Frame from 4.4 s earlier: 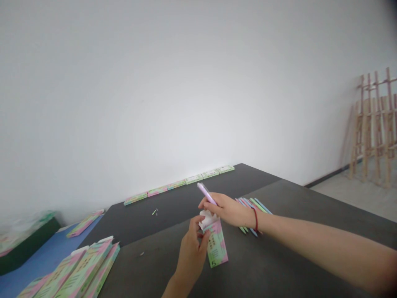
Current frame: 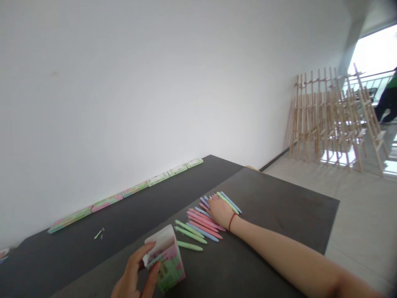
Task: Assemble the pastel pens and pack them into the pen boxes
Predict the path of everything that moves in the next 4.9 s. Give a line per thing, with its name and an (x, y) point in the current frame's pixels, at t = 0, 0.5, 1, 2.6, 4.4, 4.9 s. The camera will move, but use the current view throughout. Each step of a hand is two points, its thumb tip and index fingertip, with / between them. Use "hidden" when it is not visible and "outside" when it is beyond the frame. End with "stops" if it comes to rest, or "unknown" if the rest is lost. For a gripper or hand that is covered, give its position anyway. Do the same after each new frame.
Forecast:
purple pen: (205, 201) (208, 199) (200, 195) hidden hidden hidden
pastel green and pink pen box: hidden hidden (170, 268) (173, 269) (170, 277) (174, 280)
right hand: (206, 207)/(210, 204) (209, 205)/(211, 205) (202, 199)/(203, 205) (162, 244)/(161, 244) (183, 282)/(185, 287) (195, 277)/(194, 287)

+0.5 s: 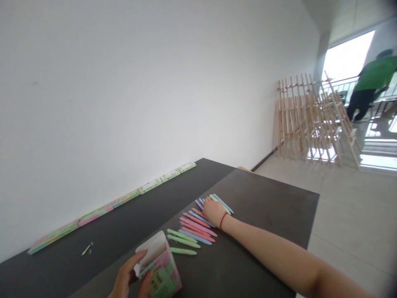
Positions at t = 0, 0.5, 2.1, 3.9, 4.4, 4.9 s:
purple pen: (202, 203) (193, 199) hidden hidden hidden hidden
pastel green and pink pen box: hidden (164, 276) (168, 277) (164, 285) (168, 288) (157, 267)
right hand: (203, 208)/(206, 209) (195, 203)/(196, 209) (155, 252)/(153, 252) (177, 287)/(179, 292) (189, 281)/(188, 291) (179, 261)/(180, 262)

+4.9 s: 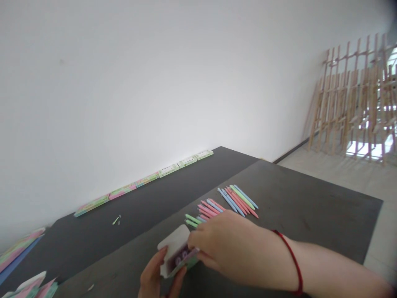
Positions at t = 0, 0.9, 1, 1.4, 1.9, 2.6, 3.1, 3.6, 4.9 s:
pastel green and pink pen box: (179, 255) (169, 278) (172, 278) (174, 276) (181, 285) (186, 277) (186, 293) outside outside
right hand: (201, 253)/(203, 253) (174, 245)/(168, 219) (175, 244)/(168, 224) (179, 250)/(171, 247) (186, 257)/(182, 252) (185, 246)/(167, 238) (186, 254)/(170, 233) (184, 259)/(168, 256) (192, 281)/(174, 273)

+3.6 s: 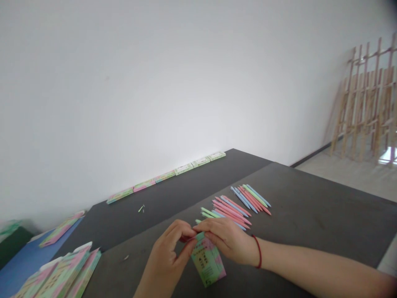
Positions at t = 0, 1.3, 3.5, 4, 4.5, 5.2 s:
pastel green and pink pen box: (208, 261) (211, 266) (124, 250) stops
pastel green and pink pen box: hidden hidden hidden (198, 238) (201, 253) (206, 244)
left hand: (195, 239)/(197, 243) (196, 257)/(200, 251) unknown
right hand: (206, 235)/(193, 231) (213, 251)/(199, 243) (200, 256)/(191, 234) (204, 249)/(196, 237) (206, 285)/(195, 259) (204, 259)/(205, 237)

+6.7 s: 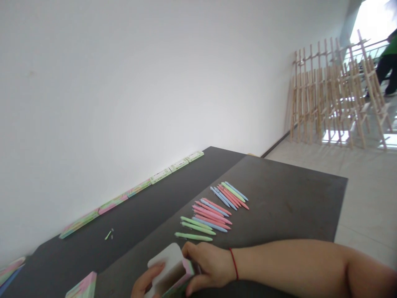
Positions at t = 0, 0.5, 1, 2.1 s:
pastel green and pink pen box: (172, 274) (179, 275) (186, 276) (183, 286)
bunch of green pens: (197, 225) (193, 226) (188, 212) (176, 258)
right hand: (183, 290)/(180, 260) (191, 237)/(193, 229) (183, 216)/(187, 217) (169, 274)/(170, 259)

